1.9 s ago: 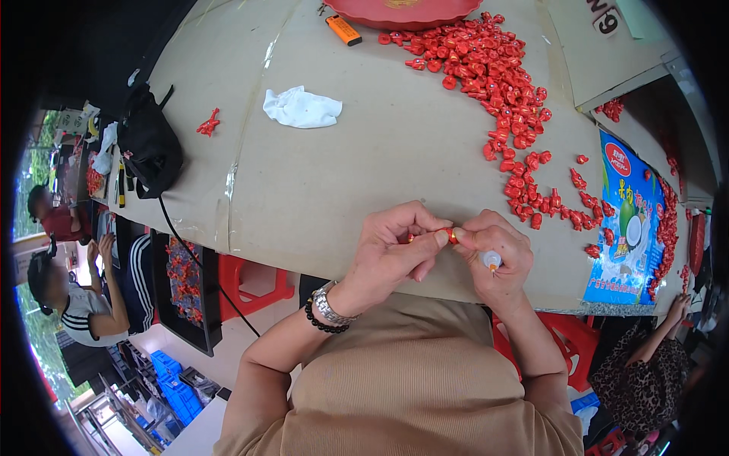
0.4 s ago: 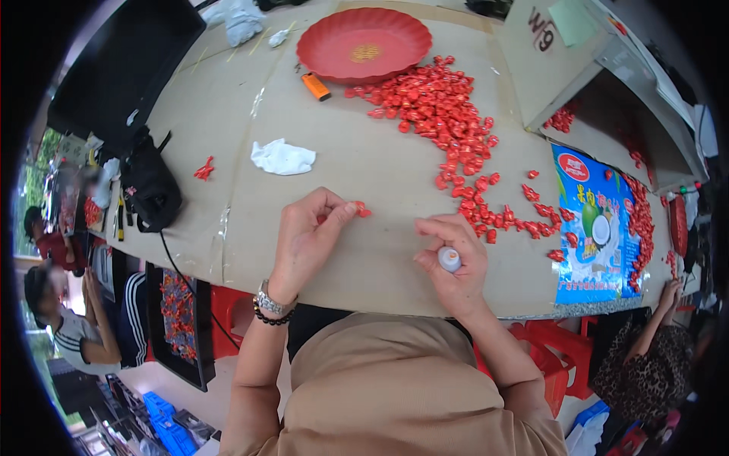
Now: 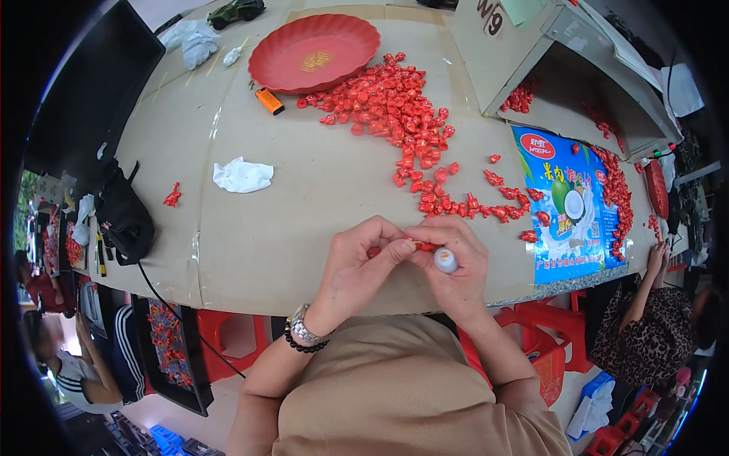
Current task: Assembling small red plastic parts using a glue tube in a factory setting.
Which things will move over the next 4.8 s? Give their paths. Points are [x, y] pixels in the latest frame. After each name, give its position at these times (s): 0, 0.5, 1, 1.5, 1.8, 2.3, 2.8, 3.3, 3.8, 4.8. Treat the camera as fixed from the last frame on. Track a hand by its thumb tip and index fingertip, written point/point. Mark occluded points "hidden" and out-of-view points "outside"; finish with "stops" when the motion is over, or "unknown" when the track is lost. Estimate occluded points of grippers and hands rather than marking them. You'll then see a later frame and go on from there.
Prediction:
small white glue bottle: [445, 260] [532, 238] [465, 232] [451, 248] [437, 262] [430, 261] [426, 260] [430, 260] [427, 259] [438, 249]
assembled red plastic figure: [425, 246] [512, 233] stops
red plastic part with gold marking: [375, 252] [370, 273] stops
left hand: [405, 243]/[403, 243] [382, 253]/[393, 236] [360, 249]/[382, 244] [356, 249]/[369, 257] stops
right hand: [417, 251]/[419, 228] [517, 238]/[521, 224] [451, 247]/[457, 210] [443, 263]/[461, 238] [437, 278]/[451, 256] [425, 276]/[438, 260] [421, 273]/[434, 259] [425, 275]/[438, 260] [423, 272]/[434, 260] [439, 257]/[450, 242]

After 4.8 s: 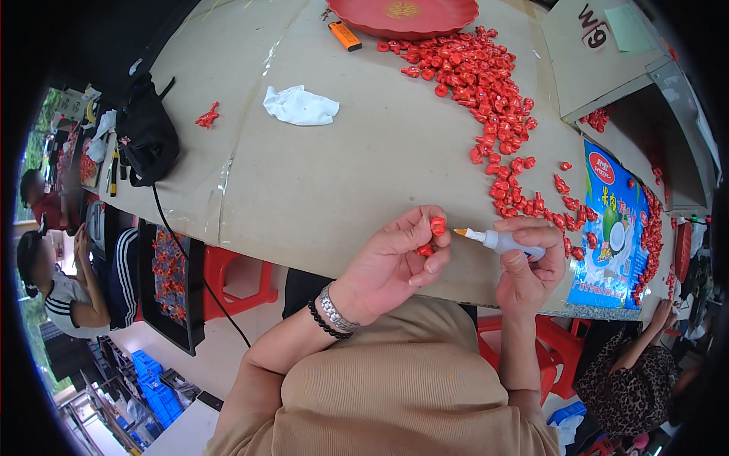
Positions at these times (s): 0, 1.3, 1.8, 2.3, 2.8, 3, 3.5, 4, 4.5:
red plastic part with gold marking: [425, 250] hidden [409, 232] [408, 230] hidden hidden hidden hidden hidden
left hand: [425, 216]/[434, 228] [428, 222]/[432, 211] [433, 228]/[429, 214] [429, 224]/[427, 210] [426, 224]/[431, 211] [424, 221]/[431, 211] stops
right hand: [508, 252]/[521, 239] [515, 260]/[528, 248] [508, 264]/[525, 250] [515, 260]/[530, 248] [509, 259]/[525, 247] [511, 259]/[527, 245] [515, 258]/[528, 245] [503, 258]/[516, 246] [529, 254]/[543, 239]

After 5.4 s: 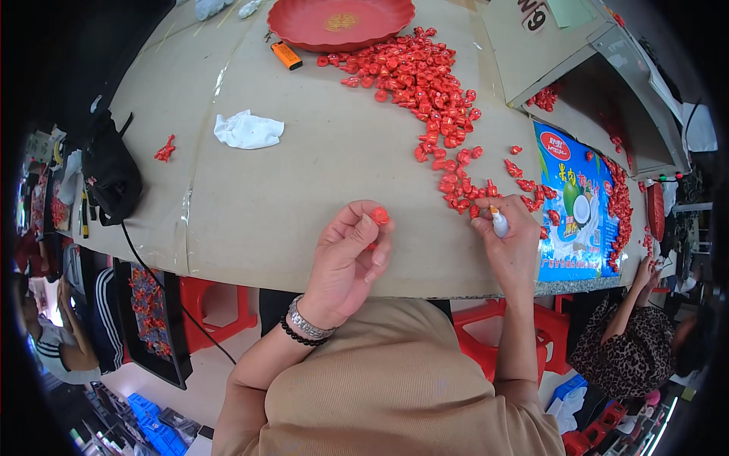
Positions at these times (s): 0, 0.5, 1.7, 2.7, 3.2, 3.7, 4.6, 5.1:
small white glue bottle: [500, 223] [492, 232] [483, 232] [459, 237] [454, 233] [452, 231] [456, 239] [456, 239]
red plastic figure body: [379, 215] [390, 222] [393, 225] [405, 237] [404, 235] [403, 235] [406, 244] [405, 243]
small red plastic cap piece: hidden [471, 219] [459, 218] [420, 230] [418, 229] [415, 230] [417, 240] [415, 239]
left hand: [369, 215]/[378, 215] [377, 219]/[389, 220] [383, 222]/[394, 222] [401, 238]/[402, 235] [399, 239]/[399, 238] [398, 241]/[397, 238] [404, 250]/[402, 244] [407, 249]/[403, 241]
right hand: [480, 222]/[487, 207] [475, 229]/[481, 214] [463, 225]/[469, 215] [419, 238]/[428, 224] [418, 239]/[435, 228] [418, 241]/[431, 230] [412, 246]/[424, 241] [412, 246]/[423, 239]

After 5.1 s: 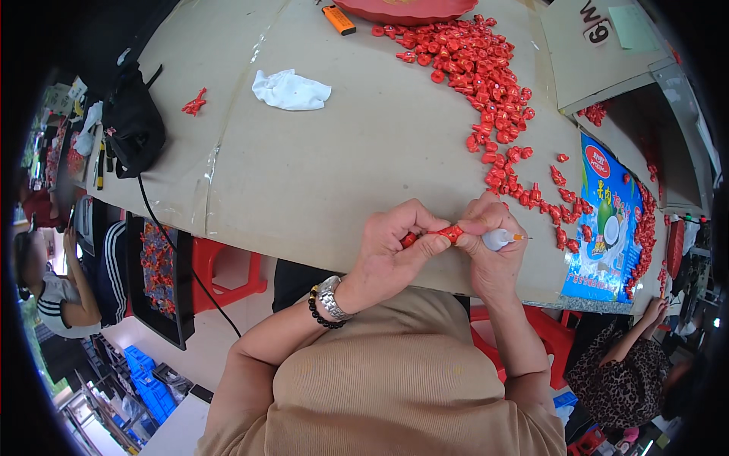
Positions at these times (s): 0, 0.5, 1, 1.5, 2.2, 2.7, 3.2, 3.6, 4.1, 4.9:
small white glue bottle: [498, 238] [497, 237] [498, 234] [502, 245] [501, 251] [494, 257] [551, 249] [578, 254] [577, 250] [546, 246]
red plastic figure body: [447, 234] [447, 233] [446, 228] [454, 233] [447, 227] [449, 230] [507, 222] [550, 235] [551, 234] hidden
small red plastic cap piece: [457, 231] [457, 230] [458, 227] [466, 231] [460, 227] [457, 230] [520, 225] [559, 234] hidden hidden
red plastic part with gold marking: [408, 239] [408, 239] [407, 236] [409, 245] [408, 243] [412, 249] [418, 255] hidden hidden [451, 213]
left hand: [448, 240]/[445, 231] [447, 238]/[444, 232] [446, 233]/[444, 226] [445, 238]/[444, 225] [443, 237]/[439, 214] [440, 235]/[441, 224] [466, 280]/[455, 244] outside/[497, 441] outside [466, 223]/[467, 205]
right hand: [452, 238]/[464, 233] [453, 237]/[463, 230] [455, 231]/[465, 224] [461, 234]/[473, 224] [455, 235]/[473, 229] [450, 238]/[467, 231] [516, 233]/[527, 229] [559, 243]/[564, 242] [556, 236]/[562, 229] [532, 238]/[539, 229]

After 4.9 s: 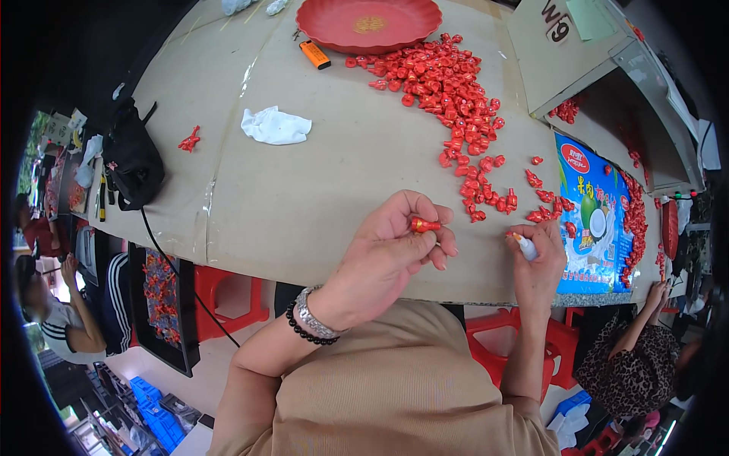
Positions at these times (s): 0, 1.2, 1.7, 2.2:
small white glue bottle: [527, 247] [416, 208] [403, 162] [411, 168]
left hand: [438, 234]/[437, 217] [365, 203]/[373, 205] [338, 186]/[346, 194] [342, 190]/[348, 196]
right hand: [514, 242]/[519, 232] [395, 220]/[401, 205] [385, 184]/[386, 165] [451, 178]/[462, 111]

